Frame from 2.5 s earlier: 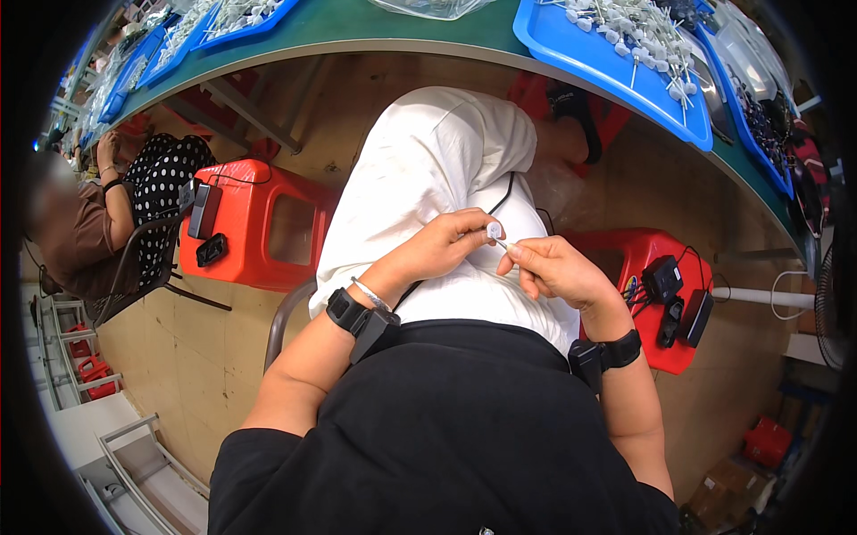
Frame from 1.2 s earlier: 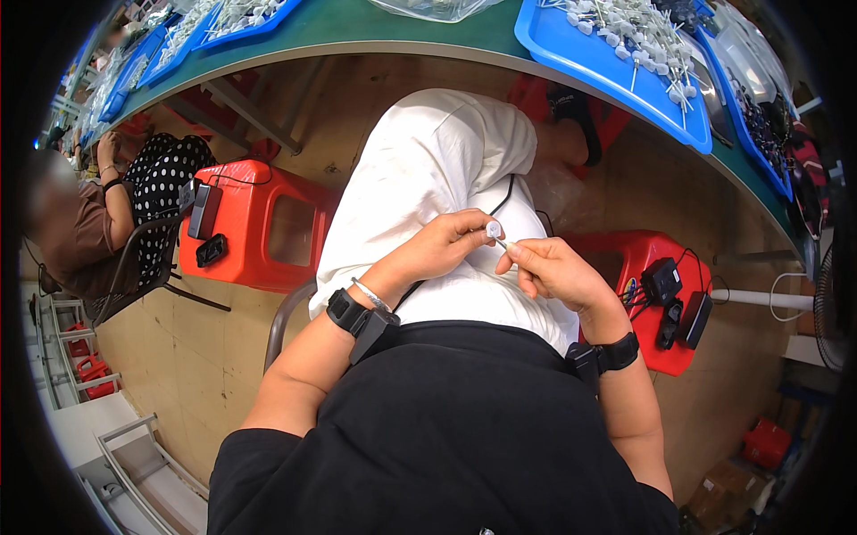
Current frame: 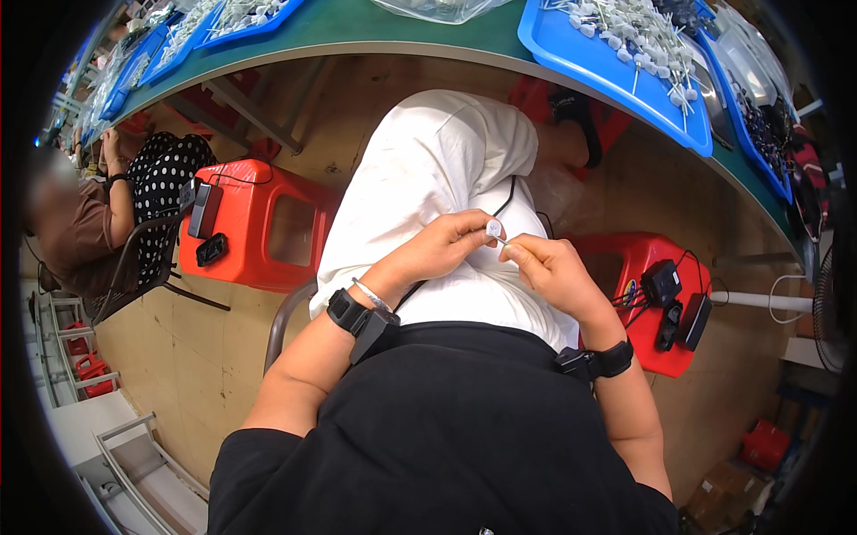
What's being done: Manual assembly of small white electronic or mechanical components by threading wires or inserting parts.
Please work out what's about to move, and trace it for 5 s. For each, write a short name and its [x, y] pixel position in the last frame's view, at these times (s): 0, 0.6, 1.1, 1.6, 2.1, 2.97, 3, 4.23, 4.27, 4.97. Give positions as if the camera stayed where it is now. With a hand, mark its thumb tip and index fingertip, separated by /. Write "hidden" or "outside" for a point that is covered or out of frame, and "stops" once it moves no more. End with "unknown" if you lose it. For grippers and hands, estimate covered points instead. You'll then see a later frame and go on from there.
left hand: [491, 236]/[500, 238] [489, 228]/[498, 227] [489, 228]/[502, 227] [486, 232]/[501, 231] [490, 227]/[500, 230] [481, 231]/[501, 220] [481, 231]/[501, 221] [494, 232]/[506, 230] stops
right hand: [505, 254]/[502, 262] [505, 249]/[523, 251] [507, 249]/[520, 239] [508, 248]/[518, 232] [507, 246]/[517, 242] [507, 251]/[516, 257] [508, 251]/[516, 258] [508, 249]/[506, 268] [508, 250]/[506, 265] [508, 250]/[526, 250]

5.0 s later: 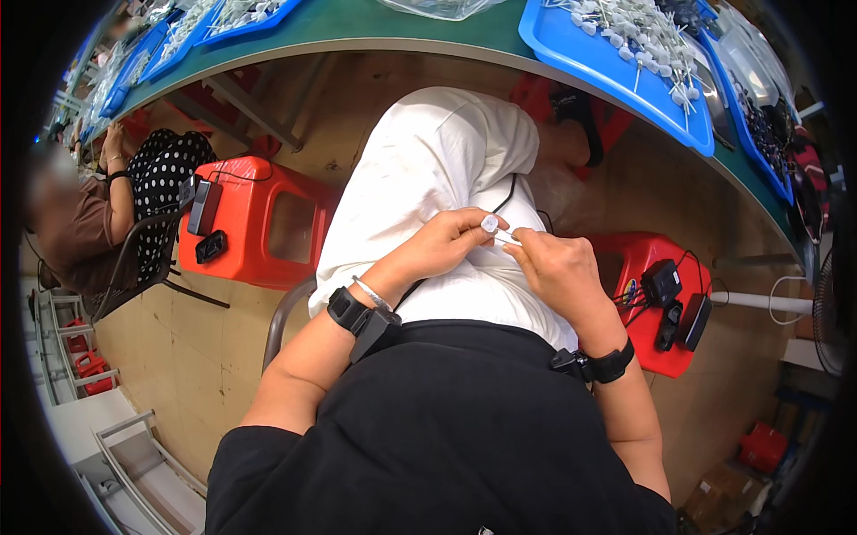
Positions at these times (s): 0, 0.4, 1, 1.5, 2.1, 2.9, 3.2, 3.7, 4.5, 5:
small white round-headed component: [489, 223] [489, 226] [485, 222] outside hidden hidden hidden hidden hidden hidden
metal tweezers: [509, 238] [506, 238] [510, 236] [535, 228] [531, 218] [556, 196] [535, 213] [502, 235] [500, 240] [498, 242]
small white round-headed component: hidden hidden hidden hidden hidden [558, 93] [492, 214] [483, 224] stops
left hand: [493, 230]/[505, 228] [493, 232]/[503, 231] [489, 225]/[506, 221] outside [609, 49]/[617, 51] [554, 107]/[560, 104] [492, 225]/[503, 227] [478, 232]/[486, 224] stops
right hand: [508, 248]/[526, 249] [509, 248]/[526, 246] [508, 244]/[522, 234] [528, 230]/[535, 222] [529, 229]/[538, 223] [558, 208]/[550, 209] [536, 219]/[533, 221] [510, 247]/[521, 250] [505, 251]/[521, 254] [501, 255]/[518, 263]

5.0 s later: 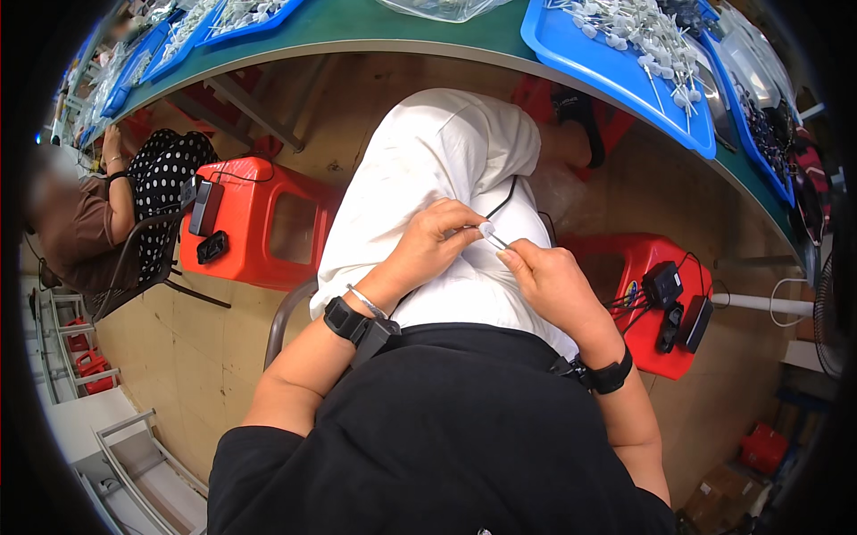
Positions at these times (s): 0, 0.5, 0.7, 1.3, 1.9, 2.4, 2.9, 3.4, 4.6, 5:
right hand: [503, 257]/[519, 265] [510, 250]/[505, 261] [509, 250]/[500, 266] unknown

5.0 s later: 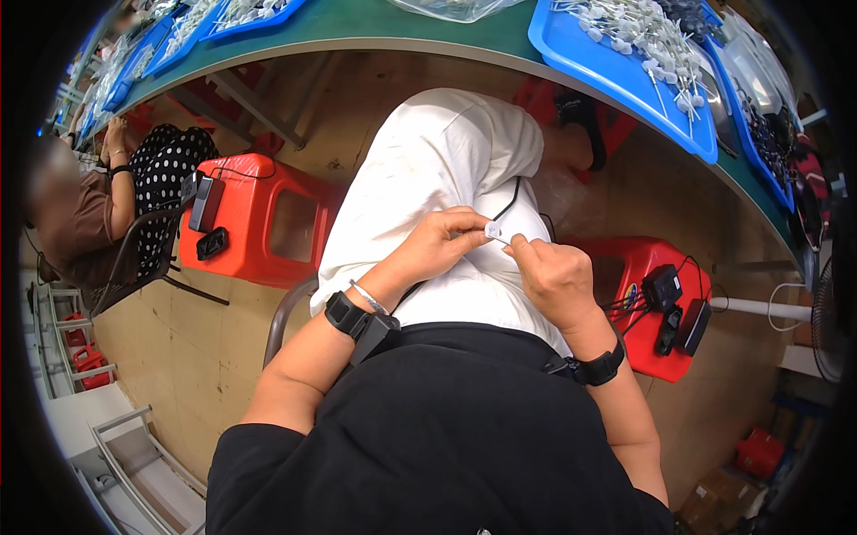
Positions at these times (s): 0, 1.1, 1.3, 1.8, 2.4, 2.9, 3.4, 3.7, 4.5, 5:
right hand: [508, 251]/[520, 249] [509, 251]/[518, 251] [503, 254]/[517, 249] [505, 253]/[523, 249] [505, 252]/[522, 247] [506, 252]/[524, 249] [505, 254]/[521, 242] [507, 251]/[522, 241] [505, 253]/[516, 252] [507, 256]/[527, 267]

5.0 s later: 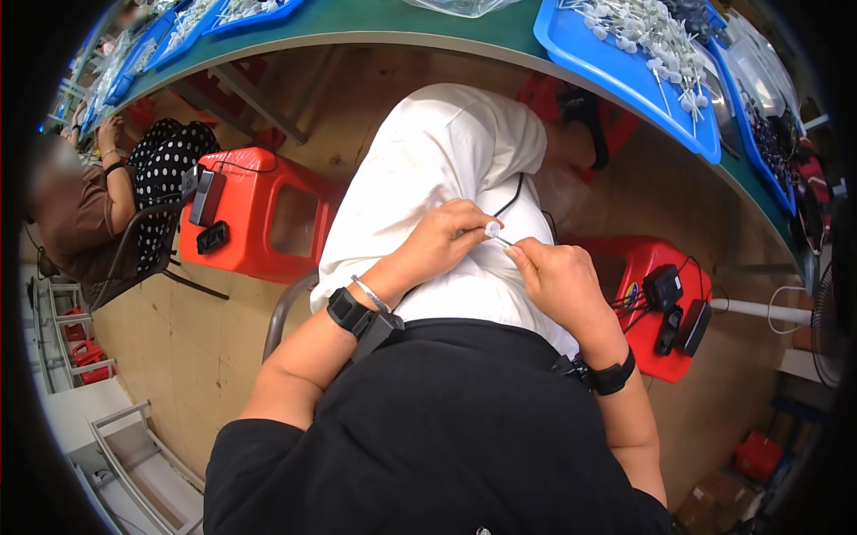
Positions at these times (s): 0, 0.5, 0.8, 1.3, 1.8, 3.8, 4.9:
right hand: [509, 253]/[529, 264] [511, 254]/[524, 265] [512, 254]/[514, 269] [512, 256]/[513, 273] [511, 250]/[529, 257] [506, 249]/[526, 261] [507, 254]/[523, 245]

